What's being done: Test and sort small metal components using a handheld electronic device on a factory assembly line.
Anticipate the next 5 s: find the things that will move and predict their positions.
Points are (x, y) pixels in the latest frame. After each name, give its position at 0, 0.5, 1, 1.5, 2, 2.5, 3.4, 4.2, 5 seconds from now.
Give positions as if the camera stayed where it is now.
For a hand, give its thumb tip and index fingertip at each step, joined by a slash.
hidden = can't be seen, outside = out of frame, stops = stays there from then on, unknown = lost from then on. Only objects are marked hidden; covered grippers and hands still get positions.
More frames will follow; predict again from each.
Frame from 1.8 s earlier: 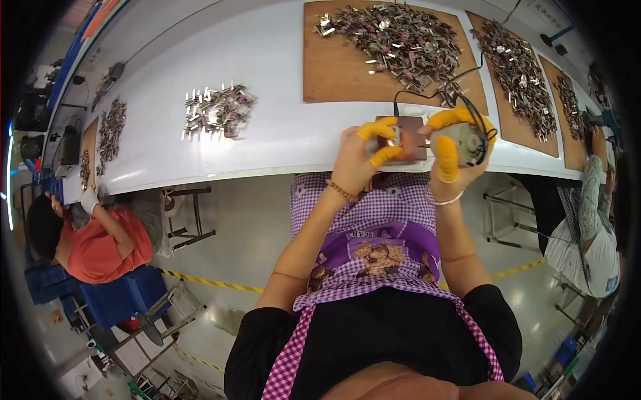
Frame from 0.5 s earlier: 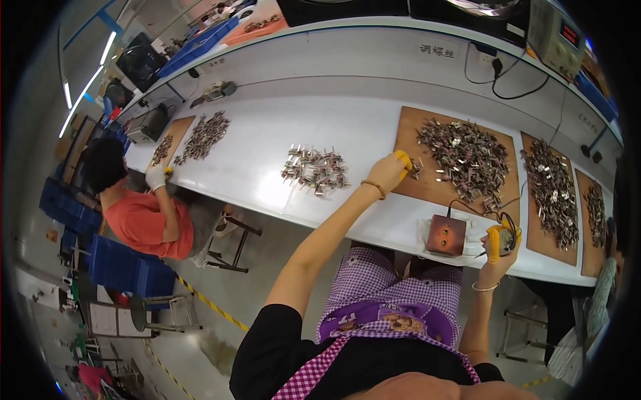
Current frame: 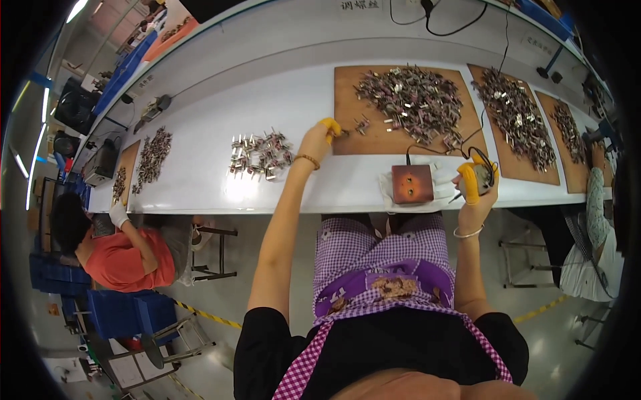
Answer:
corded gray electric screwdriver: (479, 179) (475, 181) (473, 172) (449, 165) (445, 165) (441, 165) (461, 175) (470, 185) (454, 166)
small metal component: (343, 133) (370, 149) (413, 177) (414, 181) (412, 179) (412, 179) (403, 180) (308, 151) (308, 151)
small metal component: (362, 125) (362, 125) (362, 125) (362, 125) (362, 125) (362, 125) (362, 125) hidden (419, 185)
left hand: (330, 138)/(337, 133) (340, 146)/(340, 132) (418, 195)/(413, 180) (419, 202)/(417, 188) (419, 202)/(416, 188) (420, 202)/(417, 184) (410, 194)/(407, 178) (361, 136)/(370, 127) (421, 201)/(421, 188)
right hand: (463, 175)/(477, 161) (464, 177)/(477, 163) (461, 166)/(470, 149) (428, 162)/(443, 143) (418, 168)/(439, 144) (413, 168)/(435, 144) (443, 168)/(461, 148) (454, 179)/(469, 164) (432, 165)/(452, 144)

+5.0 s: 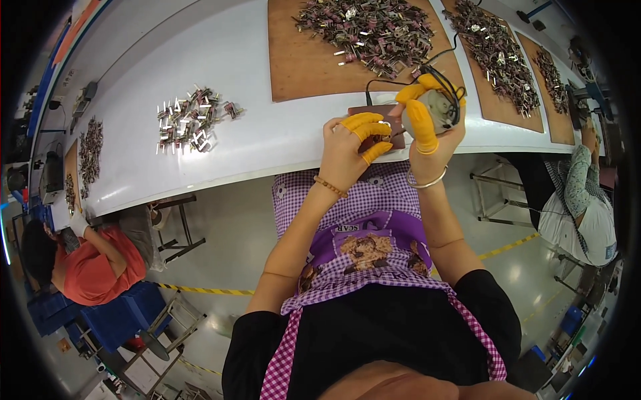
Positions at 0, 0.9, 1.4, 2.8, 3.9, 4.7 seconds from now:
corded gray electric screwdriver: (433, 111) (412, 121) (464, 119) (455, 124) (422, 111) (408, 120)
left hand: (387, 148)/(385, 132) (388, 151)/(384, 129) (229, 121)/(219, 111) (301, 91)/(299, 77) (384, 151)/(379, 134) (383, 151)/(379, 129)
right hand: (403, 109)/(428, 81) (370, 126)/(405, 94) (450, 109)/(463, 91) (439, 115)/(450, 94) (393, 108)/(414, 83) (373, 122)/(402, 86)

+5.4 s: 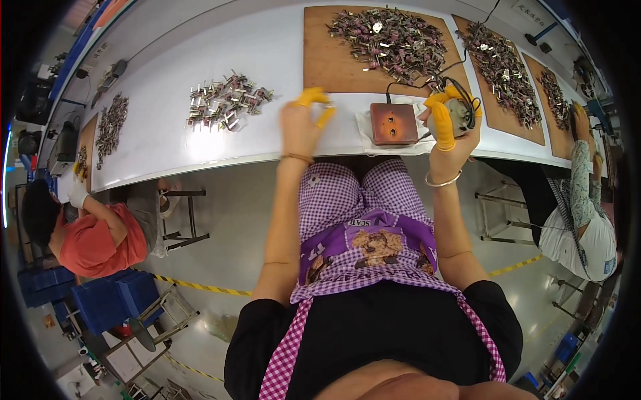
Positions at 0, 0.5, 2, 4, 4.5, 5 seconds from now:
corded gray electric screwdriver: (455, 117) (472, 137) (467, 121) (434, 105) (419, 117) (464, 110)
small pile of metal components: (226, 102) (210, 102) (216, 100) stops
left hand: (331, 111)/(325, 104) (243, 85)/(241, 71) (334, 86)/(332, 74) (401, 146)/(397, 131) (400, 145)/(399, 123) (316, 103)/(310, 95)
right hand: (437, 109)/(453, 93) (460, 128)/(472, 113) (455, 112)/(465, 102) (402, 105)/(424, 81) (391, 117)/(415, 89) (456, 102)/(465, 87)

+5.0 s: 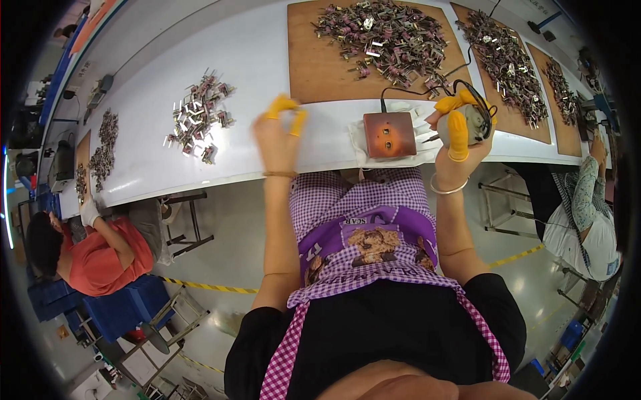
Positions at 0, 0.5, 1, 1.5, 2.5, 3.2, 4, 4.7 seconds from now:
corded gray electric screwdriver: (467, 125) (461, 133) (466, 136) (466, 136) (432, 118) (427, 118) (430, 129) (460, 136)
small metal component: hidden (362, 72) (331, 82) (350, 97) (393, 139) (393, 140) (392, 140) hidden
left hand: (304, 114)/(296, 107) (361, 76)/(350, 63) (332, 73)/(326, 74) (339, 87)/(333, 74) (394, 157)/(393, 140) (396, 156)/(395, 140) (393, 152)/(390, 131) (331, 70)/(332, 52)
right hand: (458, 118)/(469, 97) (446, 127)/(462, 110) (456, 127)/(465, 110) (452, 127)/(466, 113) (404, 115)/(426, 89) (391, 123)/(419, 92) (398, 123)/(427, 96) (446, 128)/(461, 112)

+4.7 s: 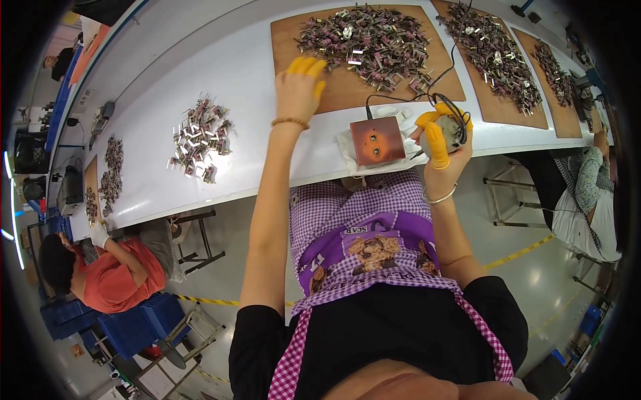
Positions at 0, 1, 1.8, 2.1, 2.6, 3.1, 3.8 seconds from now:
corded gray electric screwdriver: (447, 134) (457, 132) (414, 118) (406, 125) (402, 124) (461, 141) (457, 142)
small metal component: hidden (357, 125) (383, 140) (382, 150) hidden hidden hidden
left hand: (319, 83)/(319, 65) (365, 133)/(361, 121) (386, 162)/(383, 144) (387, 162)/(384, 143) (387, 162)/(383, 140) (232, 136)/(220, 129) (355, 84)/(347, 76)
right hand: (431, 127)/(445, 109) (439, 124)/(454, 108) (380, 124)/(404, 92) (374, 128)/(399, 96) (369, 131)/(397, 97) (449, 132)/(461, 109) (439, 136)/(453, 117)

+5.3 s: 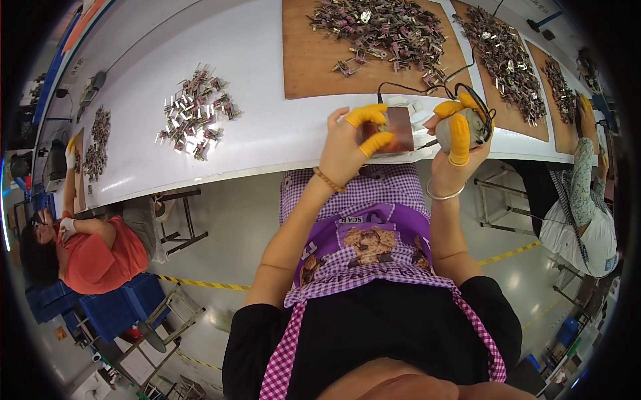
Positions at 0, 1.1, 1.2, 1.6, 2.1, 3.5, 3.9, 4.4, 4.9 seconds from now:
corded gray electric screwdriver: (464, 129) (420, 121) (420, 121) (446, 130) (484, 107) (482, 106) (476, 115) (471, 117) (437, 116)
small metal component: (383, 125) hidden hidden (372, 132) (247, 96) stops
small metal component: (345, 68) (345, 68) (345, 68) (345, 68) (345, 68) (321, 80) (317, 98) (369, 121) (391, 137)
left hand: (390, 140)/(381, 122) (396, 151)/(392, 133) (396, 151)/(391, 133) (377, 139)/(370, 123) (306, 91)/(293, 70) (317, 92)/(316, 74) (315, 94)/(311, 78) (377, 134)/(372, 116) (396, 152)/(394, 136)
right hand: (458, 119)/(464, 97) (385, 121)/(414, 92) (384, 121)/(414, 92) (419, 121)/(445, 97) (474, 92)/(479, 95) (473, 100)/(479, 88) (464, 106)/(471, 92) (449, 108)/(465, 91) (409, 112)/(428, 90)

